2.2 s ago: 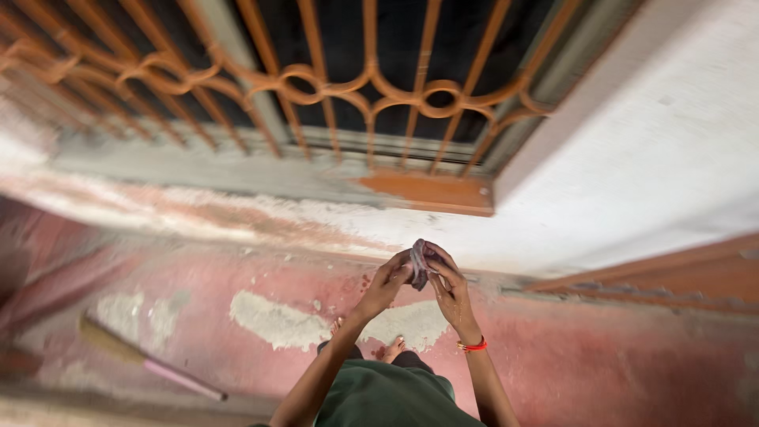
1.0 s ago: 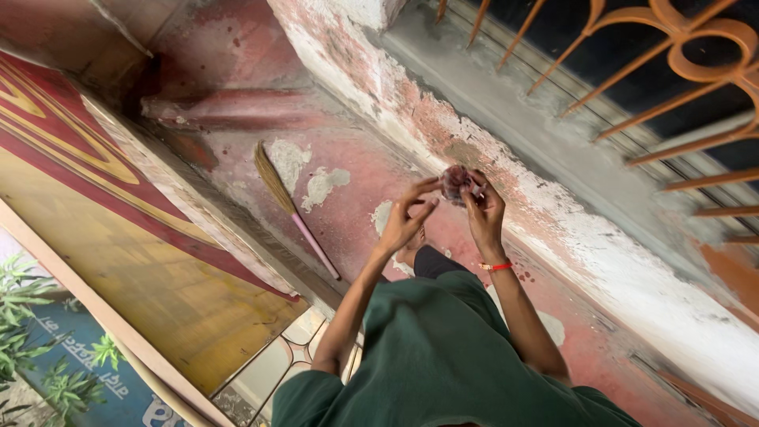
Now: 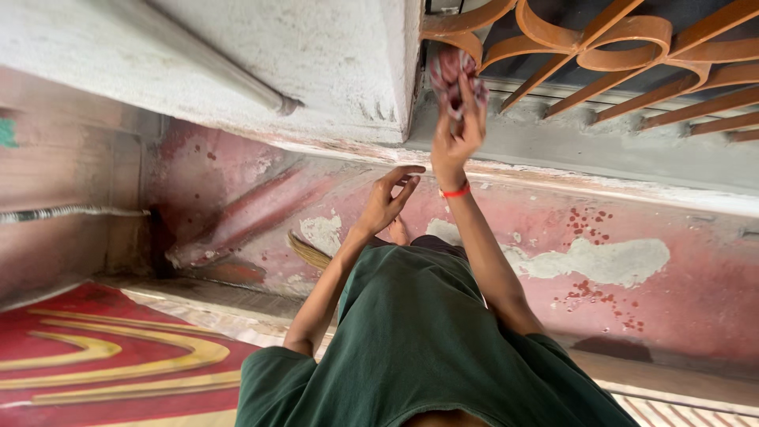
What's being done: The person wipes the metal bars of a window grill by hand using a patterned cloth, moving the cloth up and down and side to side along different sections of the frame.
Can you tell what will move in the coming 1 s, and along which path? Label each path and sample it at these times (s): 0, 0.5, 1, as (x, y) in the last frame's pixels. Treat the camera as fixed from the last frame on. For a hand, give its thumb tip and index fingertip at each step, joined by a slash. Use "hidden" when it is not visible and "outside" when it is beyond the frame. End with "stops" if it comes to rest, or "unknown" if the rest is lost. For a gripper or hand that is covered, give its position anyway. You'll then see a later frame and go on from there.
red and white patterned cloth: (455, 78) (439, 112) (446, 87)
right hand: (446, 97)/(458, 77) (430, 127)/(435, 111) (447, 101)/(451, 79)

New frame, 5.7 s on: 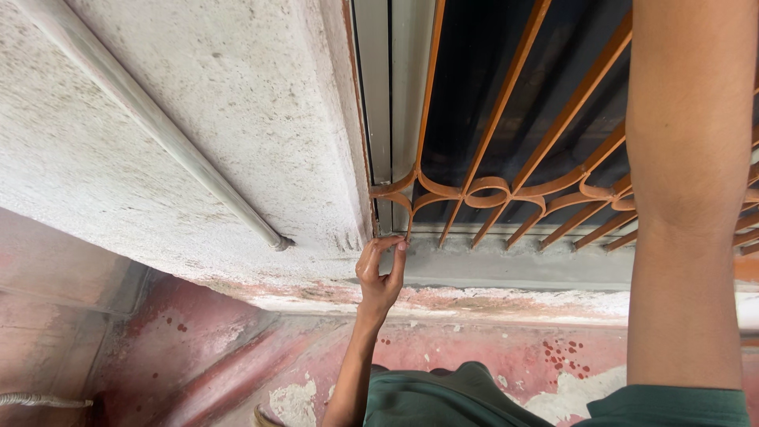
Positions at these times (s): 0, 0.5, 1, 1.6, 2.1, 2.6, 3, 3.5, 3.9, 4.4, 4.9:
red and white patterned cloth: hidden (419, 107) (458, 92) (406, 173) (406, 173) (445, 200) (443, 195) (423, 202) (417, 185) (395, 213) (486, 187)
left hand: (400, 243)/(399, 242) (411, 251)/(410, 249) (407, 256)/(405, 254) (406, 255)/(404, 249) (405, 258)/(404, 252) (405, 259)/(404, 254) (407, 260)/(406, 254) (398, 260)/(397, 255) (397, 260)/(396, 254) (392, 256)/(391, 249) (379, 259)/(378, 254)

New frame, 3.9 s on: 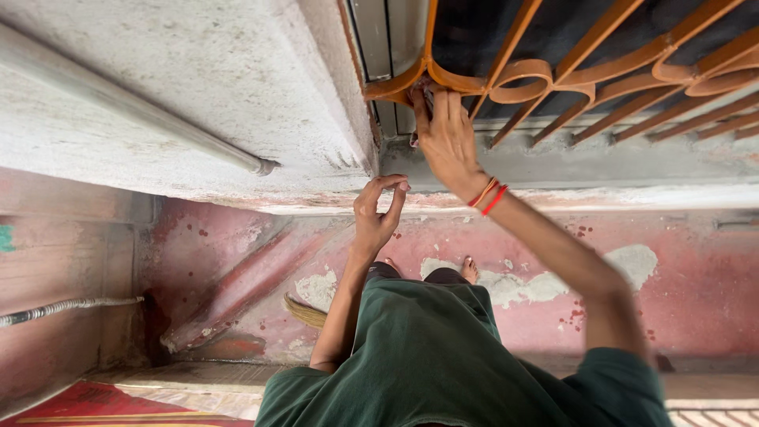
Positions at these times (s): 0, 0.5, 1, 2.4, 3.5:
red and white patterned cloth: (425, 95) (403, 132) (508, 91) (528, 57) (500, 104)
left hand: (403, 186)/(402, 180) (398, 182)/(397, 173) (384, 185)/(383, 179) (467, 153)/(468, 145) (452, 166)/(452, 157)
right hand: (428, 126)/(422, 87) (415, 150)/(406, 135) (500, 110)/(493, 98) (516, 102)/(516, 70) (505, 113)/(520, 95)

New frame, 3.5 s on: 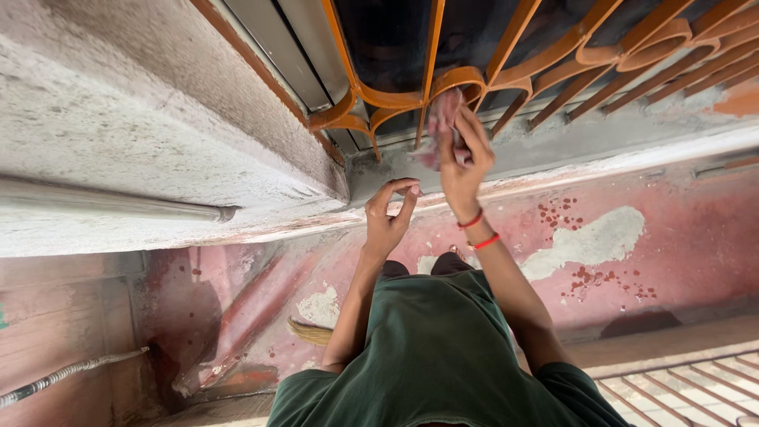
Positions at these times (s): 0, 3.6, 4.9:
red and white patterned cloth: (445, 121) (535, 18) (452, 80)
left hand: (415, 191)/(413, 183) (523, 51)/(527, 31) (399, 148)/(397, 139)
right hand: (452, 128)/(460, 109) (546, 34)/(540, 6) (449, 99)/(454, 94)

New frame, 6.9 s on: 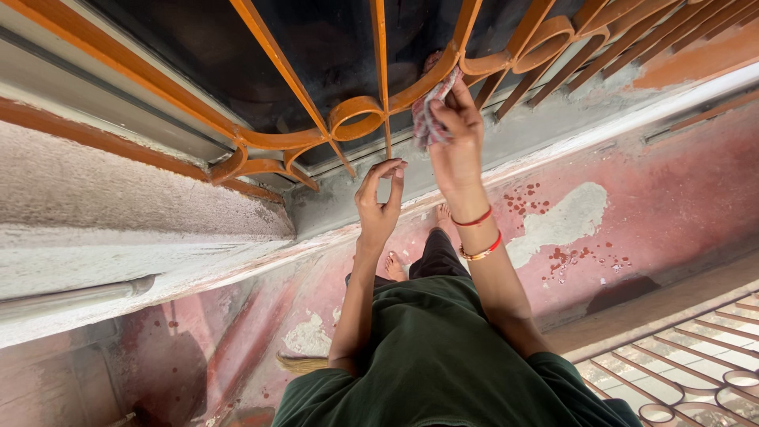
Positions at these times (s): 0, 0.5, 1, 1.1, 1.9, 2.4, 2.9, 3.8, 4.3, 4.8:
red and white patterned cloth: (434, 107) (505, 60) (509, 70) (495, 100) (486, 25) (461, 126) (452, 161) (517, 55) (531, 6) outside
left hand: (400, 172)/(398, 161) (397, 175)/(395, 165) (427, 174)/(427, 163) (436, 176)/(436, 165) (447, 173)/(443, 163) (435, 185)/(428, 175) (439, 191)/(434, 181) (435, 193)/(431, 183) (436, 188)/(433, 178) (468, 167)/(465, 155)
right hand: (434, 110)/(442, 72) (495, 96)/(493, 63) (518, 89)/(520, 59) (508, 89)/(509, 68) (477, 25)/(476, 8) (463, 137)/(467, 137) (461, 156)/(461, 149) (503, 72)/(506, 54) unknown

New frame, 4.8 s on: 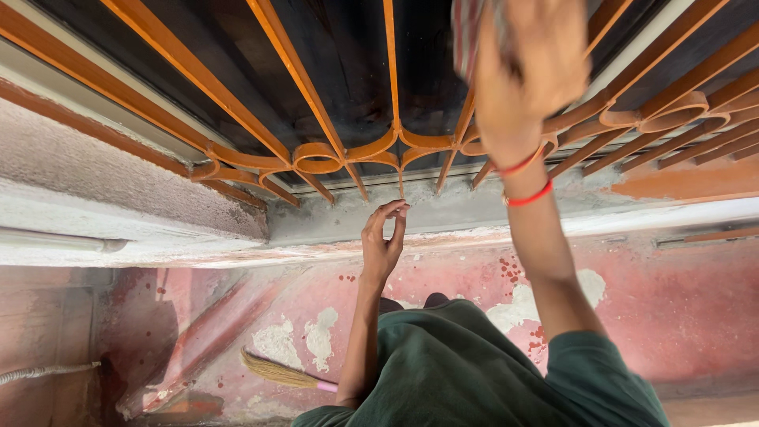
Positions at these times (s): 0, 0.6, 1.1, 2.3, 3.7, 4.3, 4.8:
red and white patterned cloth: (477, 36) (461, 155) (451, 205) (396, 157) (392, 122) (376, 16) (365, 58)
left hand: (404, 214)/(404, 203) (453, 207)/(453, 194) (455, 222)/(435, 198) (328, 160)/(318, 150) (381, 142)/(362, 119) (366, 50)/(347, 29) (383, 87)/(367, 70)
right hand: (490, 43)/(504, 22) (462, 173)/(462, 169) (455, 202)/(454, 191) (473, 129)/(487, 127) (402, 141)/(408, 114) (408, 37)/(414, 0) (401, 79)/(392, 56)

